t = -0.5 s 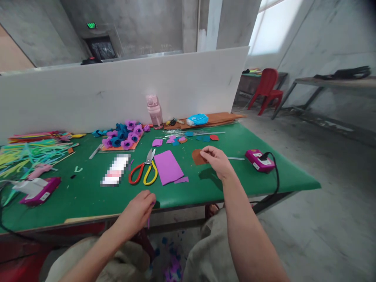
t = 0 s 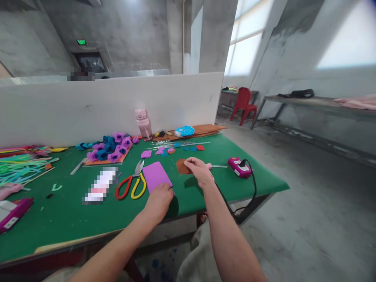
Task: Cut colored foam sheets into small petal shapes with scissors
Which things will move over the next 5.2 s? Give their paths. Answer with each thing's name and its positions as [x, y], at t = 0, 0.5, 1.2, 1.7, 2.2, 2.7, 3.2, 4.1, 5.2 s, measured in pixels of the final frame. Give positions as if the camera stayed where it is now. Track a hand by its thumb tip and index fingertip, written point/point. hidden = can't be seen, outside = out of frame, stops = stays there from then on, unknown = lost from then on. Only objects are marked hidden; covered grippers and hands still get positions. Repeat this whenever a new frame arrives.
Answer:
brown foam petal: [183, 166] [166, 180] [184, 152] stops
purple foam sheet: [156, 176] [156, 176] [156, 176] [156, 176] [156, 176] [156, 176] [159, 213] [164, 208] [163, 205]
small blue foam petal: [164, 154] [164, 154] [164, 154] [166, 151] [160, 180] [163, 187] [163, 219] [168, 214] [177, 217]
left hand: [168, 195]/[172, 200] [165, 186]/[165, 177] [173, 141]/[172, 140] [167, 154]/[166, 150] [156, 184]/[158, 185] [153, 200]/[155, 203] [149, 236]/[152, 233] [160, 213]/[159, 212] [172, 215]/[170, 220]
right hand: [183, 161]/[185, 164] [170, 174]/[168, 177] [160, 182]/[154, 182] [157, 182]/[154, 182] [171, 181]/[164, 183] [179, 172]/[172, 172] [170, 225]/[170, 230] [170, 226]/[170, 227] [174, 230]/[174, 223]

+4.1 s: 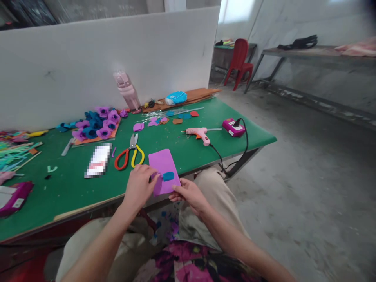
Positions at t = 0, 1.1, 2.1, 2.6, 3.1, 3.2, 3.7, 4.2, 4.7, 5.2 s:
small blue foam petal: [168, 176] [177, 177] [178, 180] [177, 181] [177, 184] [177, 183] [175, 187] [171, 188] [172, 189] [170, 176]
left hand: [160, 176]/[160, 176] [172, 176]/[171, 180] [173, 178]/[173, 182] [150, 182]/[146, 189] [175, 191]/[171, 190] [175, 190]/[172, 190] [173, 190]/[169, 192] [160, 189]/[158, 188] [167, 188]/[166, 193] [167, 181]/[164, 188]

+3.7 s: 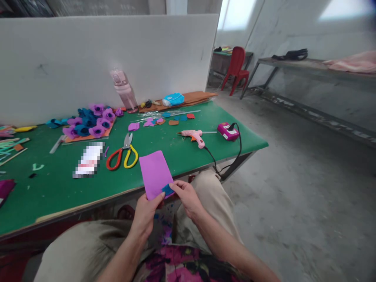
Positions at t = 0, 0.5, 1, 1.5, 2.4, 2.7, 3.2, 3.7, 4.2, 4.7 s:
purple foam sheet: [156, 174] [157, 173] [156, 171] [158, 170] [157, 166] [159, 149] [160, 155] stops
small blue foam petal: [168, 190] [164, 190] [165, 191] [164, 178] [169, 172] [157, 134] [148, 129] stops
left hand: [165, 192]/[162, 194] [152, 191]/[151, 190] [159, 190]/[158, 195] [160, 183]/[157, 190] [166, 174]/[168, 176] [152, 135]/[154, 137] [131, 113]/[132, 114] [135, 129]/[134, 126] [169, 118]/[169, 115] [180, 117]/[178, 116]
right hand: [169, 184]/[170, 190] [165, 185]/[165, 190] [164, 187]/[164, 191] [163, 185]/[162, 188] [165, 176]/[164, 182] [160, 151]/[162, 154] [171, 150]/[171, 159] [163, 158]/[165, 170] [161, 160]/[165, 170] [166, 154]/[166, 163]

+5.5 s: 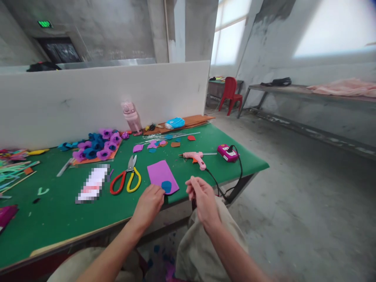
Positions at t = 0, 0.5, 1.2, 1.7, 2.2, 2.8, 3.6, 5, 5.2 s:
red and yellow handled scissors: [129, 174] [129, 174] [134, 172] [129, 212] [141, 266] [147, 267] [151, 264] hidden [128, 248]
purple foam sheet: [163, 178] [164, 197] [160, 196] stops
larger blue foam petal: [166, 186] [165, 211] [168, 205] [157, 228] [159, 232] [162, 243] [160, 241] [163, 243] [160, 251]
left hand: [161, 194]/[164, 196] [143, 207]/[145, 201] [132, 184]/[129, 178] [129, 227]/[121, 207] outside/[146, 249] outside/[151, 248] outside/[155, 245] unknown
right hand: [191, 178]/[186, 187] [169, 211]/[168, 215] [169, 200]/[170, 199] [158, 222]/[162, 216] [156, 226]/[161, 227] [155, 236]/[157, 238] [154, 236]/[155, 239] [158, 241]/[157, 241] [153, 247]/[156, 236]

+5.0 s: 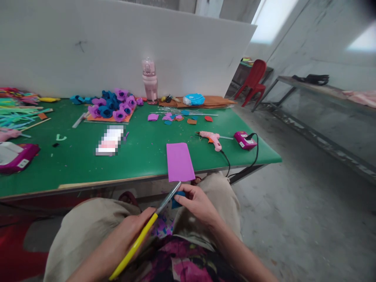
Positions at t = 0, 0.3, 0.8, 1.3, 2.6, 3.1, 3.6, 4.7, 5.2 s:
red and yellow handled scissors: hidden [140, 199] [149, 196] [150, 211] [157, 217] [151, 216] [146, 214] [150, 201] [147, 201]
larger blue foam petal: [178, 200] [175, 205] [171, 205] [178, 191] [178, 196] [178, 197] [177, 196] [169, 203] [170, 199]
right hand: [174, 197]/[172, 198] [170, 201]/[171, 194] [166, 204]/[169, 199] [176, 189]/[179, 190] [176, 195]/[179, 193] [176, 196]/[179, 194] [176, 194]/[179, 193] [178, 183]/[174, 192] [173, 194]/[176, 196]

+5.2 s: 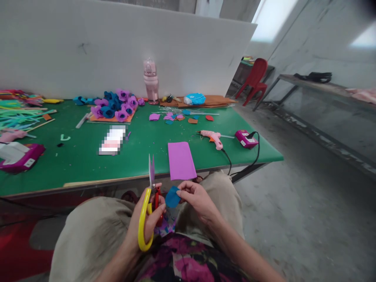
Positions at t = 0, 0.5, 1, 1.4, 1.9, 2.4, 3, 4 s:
red and yellow handled scissors: [149, 198] [152, 194] [153, 140] stops
larger blue foam petal: [173, 197] [174, 193] [182, 191] [188, 184] [178, 169] [189, 169] [189, 170] [178, 159]
left hand: [166, 202]/[160, 185] [165, 198]/[160, 183] [152, 144]/[149, 141] [160, 149]/[158, 148] [178, 168]/[176, 167] [187, 166]/[186, 167] [188, 167]/[186, 169] [179, 157]/[174, 158]
right hand: [175, 192]/[178, 193] [179, 189]/[181, 190] [185, 194]/[189, 192] [191, 188]/[193, 187] [197, 180]/[193, 182] [191, 177]/[189, 175] [191, 170]/[187, 173] [184, 174]/[180, 176]

